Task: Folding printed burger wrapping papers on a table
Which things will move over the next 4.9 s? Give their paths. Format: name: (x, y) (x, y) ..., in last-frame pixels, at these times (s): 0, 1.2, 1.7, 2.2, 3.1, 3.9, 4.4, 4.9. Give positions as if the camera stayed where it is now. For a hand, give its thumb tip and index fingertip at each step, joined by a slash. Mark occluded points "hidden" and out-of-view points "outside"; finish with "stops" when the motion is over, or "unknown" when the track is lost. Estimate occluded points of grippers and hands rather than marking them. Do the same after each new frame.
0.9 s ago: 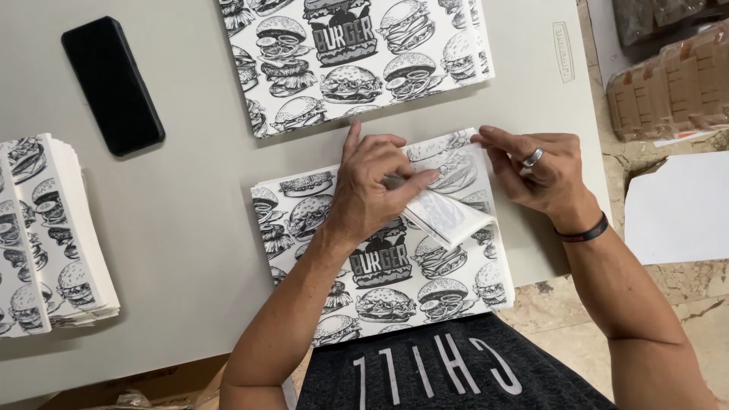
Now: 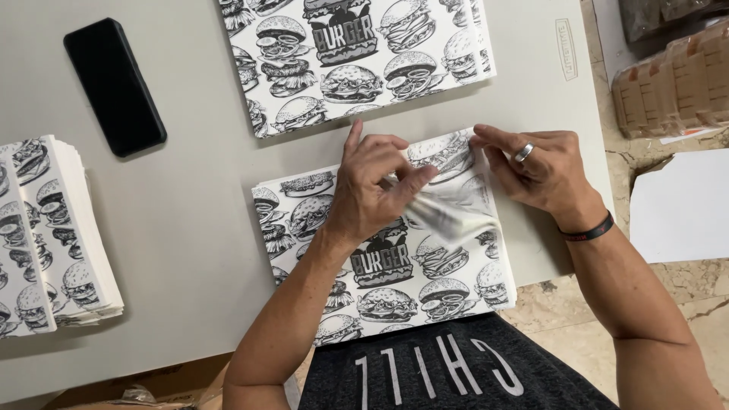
left hand: (436, 175)/(408, 187) (432, 172)/(403, 191) (436, 175)/(408, 186) (430, 169)/(403, 190) (432, 167)/(403, 190) (436, 177)/(419, 149) (431, 171)/(401, 190) (432, 165)/(406, 193)

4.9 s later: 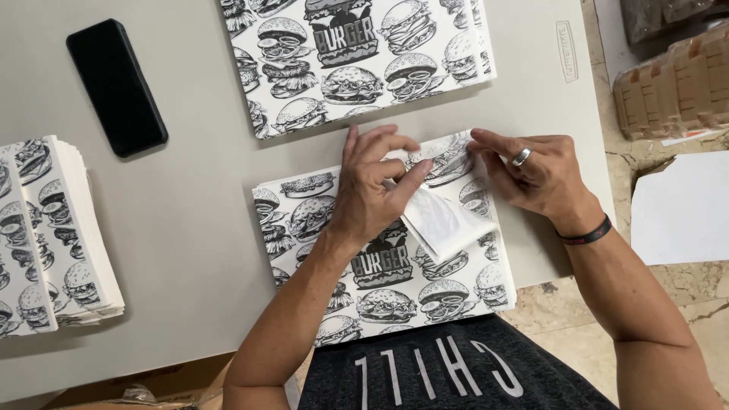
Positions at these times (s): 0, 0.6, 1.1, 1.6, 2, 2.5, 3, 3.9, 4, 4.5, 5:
left hand: (432, 166)/(406, 194) (429, 167)/(402, 193) (436, 167)/(411, 165) (430, 169)/(403, 190) (432, 167)/(404, 191) (432, 171)/(405, 185) (433, 167)/(404, 191) stops
right hand: (490, 151)/(470, 132) (488, 149)/(470, 133) (495, 145)/(478, 129) (488, 150)/(469, 138) (486, 149)/(464, 134) (489, 148)/(475, 134) (481, 156)/(461, 141) (480, 157)/(459, 145) (484, 158)/(463, 145) (482, 159)/(460, 145) (488, 152)/(468, 136)

